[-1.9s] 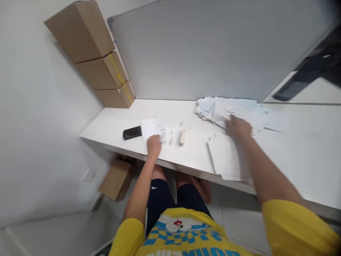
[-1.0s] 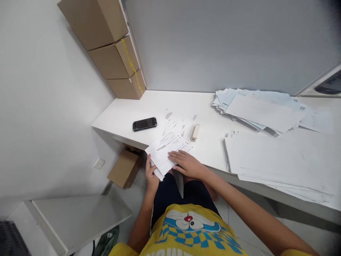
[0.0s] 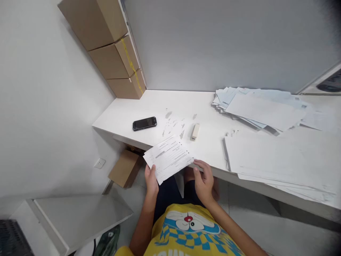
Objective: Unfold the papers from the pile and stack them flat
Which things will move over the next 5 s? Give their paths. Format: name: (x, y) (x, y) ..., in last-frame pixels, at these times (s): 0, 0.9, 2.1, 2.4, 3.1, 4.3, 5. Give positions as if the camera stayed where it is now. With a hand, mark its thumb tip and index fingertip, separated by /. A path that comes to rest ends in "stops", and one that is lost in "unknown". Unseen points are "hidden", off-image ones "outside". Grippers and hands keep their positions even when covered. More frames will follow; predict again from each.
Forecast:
set of printed white sheets: (168, 158) (194, 147) (196, 150) (194, 150) (196, 150) (305, 156) (274, 154)
left hand: (154, 165)/(152, 160) (174, 139)/(172, 134) (175, 156)/(173, 150) (175, 156)/(174, 152) (176, 155)/(178, 153) (234, 168)/(231, 149) (240, 169)/(227, 141)
right hand: (197, 168)/(193, 163) (211, 149)/(211, 147) (202, 147)/(198, 134) (199, 145)/(190, 135) (197, 142)/(191, 140) (280, 176)/(261, 159) (310, 170)/(318, 164)

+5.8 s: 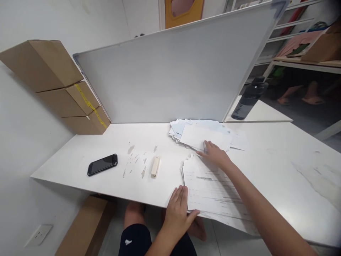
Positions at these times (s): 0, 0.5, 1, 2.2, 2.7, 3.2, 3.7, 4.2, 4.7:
set of blank white sheets: (205, 138) (215, 135) (233, 140) hidden (202, 228) (160, 241) (149, 230) (153, 192) (160, 188)
left hand: (198, 214)/(188, 188) (198, 212)/(190, 189) (200, 213)/(192, 191) (202, 215)/(192, 190) (173, 225)/(173, 200) unknown
right hand: (198, 149)/(205, 143) (195, 142)/(208, 134) (212, 137)/(217, 138) unknown

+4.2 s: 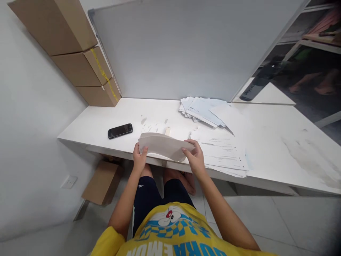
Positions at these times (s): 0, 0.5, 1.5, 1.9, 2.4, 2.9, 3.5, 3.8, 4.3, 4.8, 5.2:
set of blank white sheets: (165, 147) (170, 147) (165, 153) (165, 151) (165, 150) (165, 151) (183, 157) (225, 146) (216, 146) stops
set of white and pale blue sheets: hidden hidden hidden hidden hidden hidden hidden hidden (221, 110) (221, 112) (207, 113)
left hand: (146, 147)/(144, 144) (155, 152)/(151, 148) (148, 158)/(143, 153) (150, 157)/(143, 151) (152, 157)/(145, 151) (153, 160)/(144, 153) (166, 183)/(154, 164) (168, 172)/(166, 161) (147, 179)/(149, 175) stops
right hand: (182, 149)/(183, 143) (184, 149)/(183, 146) (179, 158)/(184, 148) (180, 153)/(187, 144) (165, 143)/(160, 137) (164, 143)/(161, 138) (187, 180)/(181, 171) (218, 165)/(208, 156) (211, 120)/(220, 113) (214, 120)/(215, 116) (211, 117)/(209, 115)

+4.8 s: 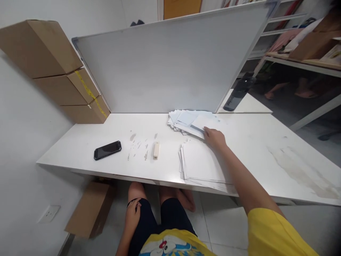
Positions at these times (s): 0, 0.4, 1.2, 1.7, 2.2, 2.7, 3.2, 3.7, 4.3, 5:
set of white and pale blue sheets: (209, 125) (196, 126) (185, 194) (170, 189) (160, 169) (155, 175) (152, 162) (154, 163) (144, 177) (205, 162)
left hand: (138, 203)/(142, 198) (138, 204)/(141, 200) (154, 185)/(162, 187) (156, 193)/(158, 188) (142, 169)/(140, 165) (137, 178)/(134, 174) (138, 163)/(136, 157) (138, 163)/(136, 157) (129, 180)/(127, 173) (142, 161)/(138, 152)
right hand: (203, 133)/(203, 129) (200, 130)/(199, 128) (203, 212)/(184, 206) (183, 210)/(172, 198) (177, 172)/(175, 167) (173, 178)/(175, 164) (153, 165)/(153, 153) (157, 157)/(155, 158) (149, 187)/(140, 174) (202, 180)/(195, 167)

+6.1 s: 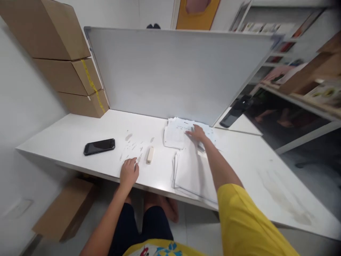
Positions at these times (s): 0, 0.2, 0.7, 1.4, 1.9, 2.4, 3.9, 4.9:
set of white printed forms: (180, 137) (181, 137) (180, 138) (168, 156) (151, 178) (151, 174) (144, 185) (155, 183)
left hand: (137, 164)/(139, 160) (138, 164)/(140, 159) (138, 165)/(140, 160) (146, 163)/(132, 144) (130, 162)/(131, 164) unknown
right hand: (187, 134)/(193, 127) (186, 133)/(194, 127) (194, 133)/(192, 131) (183, 152)/(181, 153) (167, 173)/(172, 164) (171, 174)/(168, 173) (164, 190)/(163, 186) (173, 180)/(176, 167)

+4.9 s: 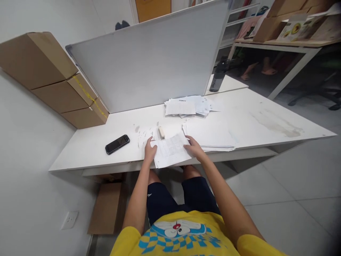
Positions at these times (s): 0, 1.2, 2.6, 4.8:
set of white printed forms: (172, 150) (174, 142) (209, 130) (211, 131)
pale blue PONY form with white sheet: (180, 107) (180, 107) (180, 107) (172, 161)
left hand: (155, 147)/(153, 137) (160, 143)/(163, 132) (193, 137)/(185, 129) unknown
right hand: (185, 146)/(184, 137) (185, 142)/(182, 135) (231, 125)/(227, 121) (188, 175)/(179, 167)

